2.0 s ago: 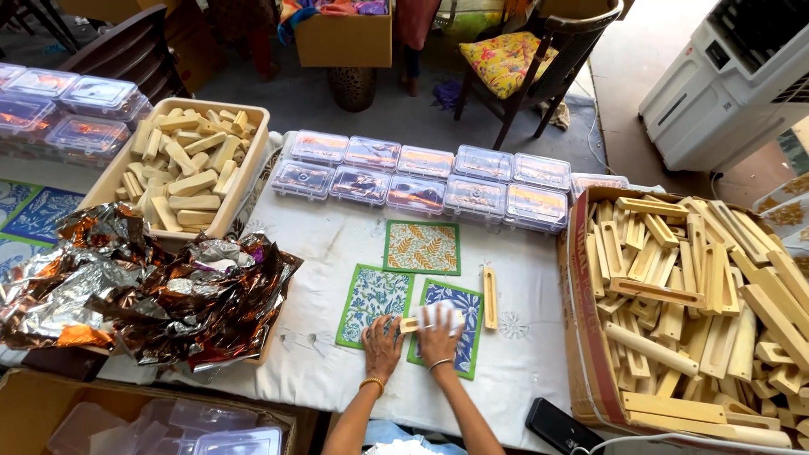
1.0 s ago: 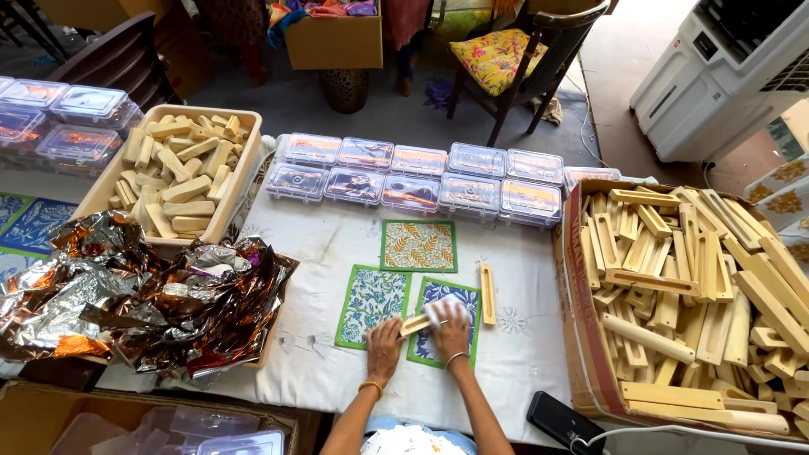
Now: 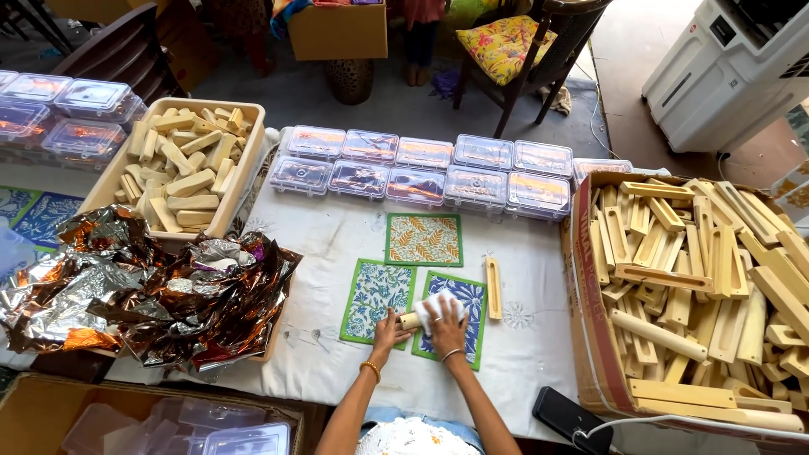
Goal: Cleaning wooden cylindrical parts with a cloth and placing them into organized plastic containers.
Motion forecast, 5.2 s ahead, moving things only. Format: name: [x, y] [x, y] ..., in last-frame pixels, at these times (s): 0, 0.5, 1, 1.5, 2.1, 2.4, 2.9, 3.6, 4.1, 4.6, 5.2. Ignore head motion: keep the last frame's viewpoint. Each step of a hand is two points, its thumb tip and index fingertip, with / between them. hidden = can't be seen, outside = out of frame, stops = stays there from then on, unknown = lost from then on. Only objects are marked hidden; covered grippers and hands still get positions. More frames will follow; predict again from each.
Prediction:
slotted wooden cylindrical part: [426, 316] [434, 315] [426, 315] [428, 315] [433, 310] [436, 283] [458, 295] [458, 287] [458, 293] [461, 299] [462, 309]
white cloth: [439, 310] [416, 314] [445, 307] [443, 304] [453, 292] [435, 300] [463, 278] [452, 298] [453, 300] [456, 298] [469, 297]
left hand: [391, 304]/[407, 313] [394, 305]/[407, 314] [394, 305]/[408, 315] [402, 309]/[410, 320] [413, 313]/[420, 314] [428, 310]/[424, 300] [447, 324]/[446, 305] [435, 307]/[446, 312] [435, 312]/[447, 319] [447, 326]/[440, 310] [451, 331]/[449, 318]
right hand: [428, 320]/[421, 301] [415, 328]/[405, 306] [438, 322]/[435, 296] [434, 320]/[426, 300] [447, 304]/[446, 294] [436, 300]/[448, 288] [475, 259]/[465, 269] [461, 268]/[456, 276] [464, 268]/[462, 273] [472, 266]/[471, 275] [480, 267]/[481, 279]

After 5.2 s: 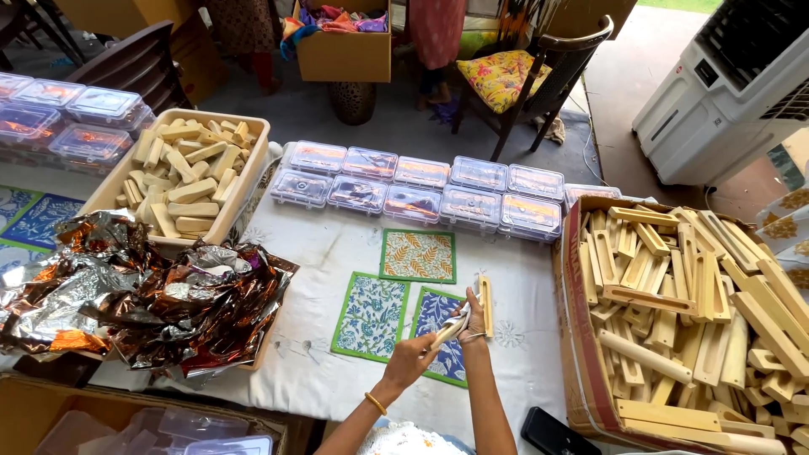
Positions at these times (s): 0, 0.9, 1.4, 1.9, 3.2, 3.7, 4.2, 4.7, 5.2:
slotted wooden cylindrical part: [450, 329] [447, 335] [444, 326] [442, 315] [442, 303] [436, 314] [446, 338] [447, 338] [453, 346]
white cloth: [458, 317] [458, 316] [455, 311] [434, 335] [434, 333] [441, 351] [446, 350] [477, 334] [485, 325]
left hand: [437, 351]/[436, 337] [429, 349]/[431, 353] [426, 338]/[431, 348] [438, 347]/[433, 361] [421, 309]/[411, 311] [430, 286]/[433, 276] [437, 298]/[444, 283] [423, 335]/[426, 321] [433, 348]/[431, 374]
right hand: [469, 288]/[470, 300] [477, 287]/[471, 295] [462, 285]/[463, 297] [442, 305]/[438, 308] [433, 297]/[436, 309] [420, 327]/[424, 325] [423, 333]/[427, 324] [478, 313]/[468, 327] [475, 313]/[477, 315]

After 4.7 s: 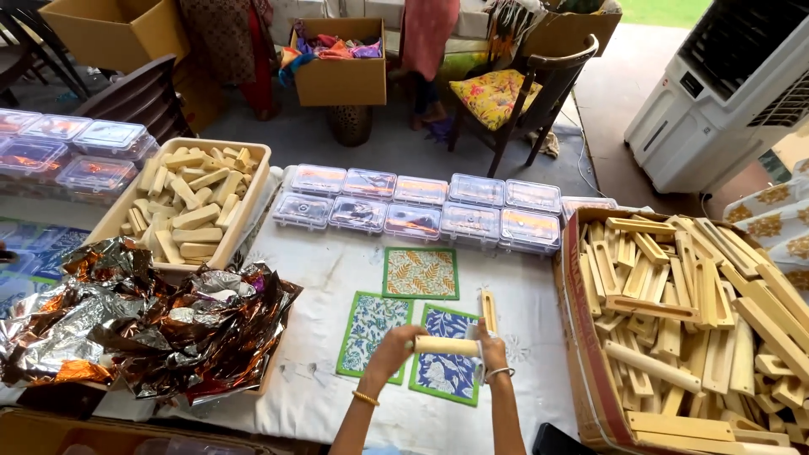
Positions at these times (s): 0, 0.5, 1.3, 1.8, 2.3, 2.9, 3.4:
slotted wooden cylindrical part: [446, 345] [453, 353] [395, 346] [352, 311] stops
slotted wooden cylindrical part: [488, 316] [488, 316] [488, 316] [484, 327] [417, 355] [446, 324] [446, 322]
white cloth: [477, 341] [484, 331] hidden hidden [470, 373] [448, 312] [445, 306]
left hand: [423, 344]/[426, 329] [433, 357]/[432, 383] [398, 351]/[391, 364] [397, 346]/[405, 354] [423, 363]/[420, 362] [427, 355]/[436, 332] [426, 354]/[435, 332]
right hand: [476, 320]/[468, 334] [473, 320]/[476, 321] [467, 328]/[485, 337] [471, 345]/[484, 332] [477, 355]/[469, 353] [448, 307]/[452, 303] [455, 302]/[448, 301]

